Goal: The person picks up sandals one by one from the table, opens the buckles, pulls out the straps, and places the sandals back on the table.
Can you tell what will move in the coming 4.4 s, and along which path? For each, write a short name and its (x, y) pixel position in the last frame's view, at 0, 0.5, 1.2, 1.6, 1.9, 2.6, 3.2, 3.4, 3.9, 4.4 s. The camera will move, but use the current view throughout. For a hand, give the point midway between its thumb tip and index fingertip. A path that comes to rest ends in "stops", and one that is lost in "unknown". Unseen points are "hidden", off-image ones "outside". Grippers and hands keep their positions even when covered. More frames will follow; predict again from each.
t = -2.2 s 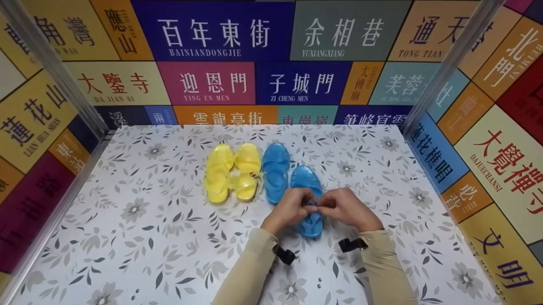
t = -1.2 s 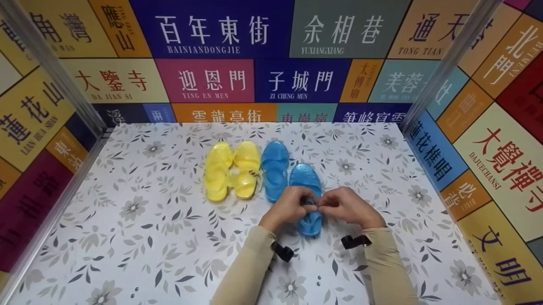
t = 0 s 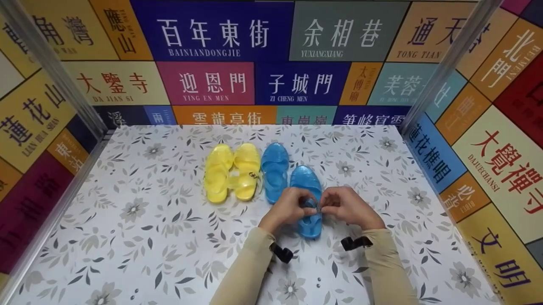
left hand: (323, 204) (323, 203) (319, 197) (320, 199) (321, 201) (319, 193) (322, 198) (320, 196) (326, 199) (318, 197)
right hand: (325, 204) (325, 204) (320, 206) (325, 202) (334, 196) (325, 200) stops

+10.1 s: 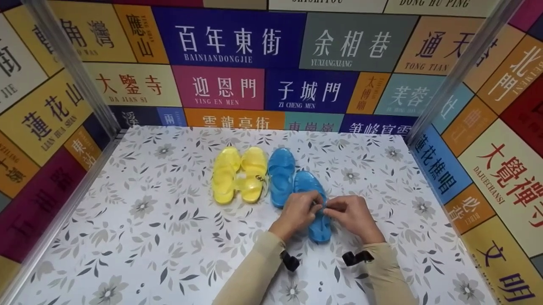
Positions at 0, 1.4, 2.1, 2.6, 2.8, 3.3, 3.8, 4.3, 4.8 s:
blue plastic sandal: (313, 205) (313, 207) (313, 207) (313, 207) (313, 208) (313, 208) (313, 207) (316, 201) (316, 184)
left hand: (326, 200) (330, 202) (321, 199) (319, 198) (312, 197) (305, 224) (319, 228) (321, 218) (319, 201)
right hand: (329, 203) (328, 205) (329, 207) (330, 206) (334, 208) (334, 224) (330, 231) (330, 222) (329, 203)

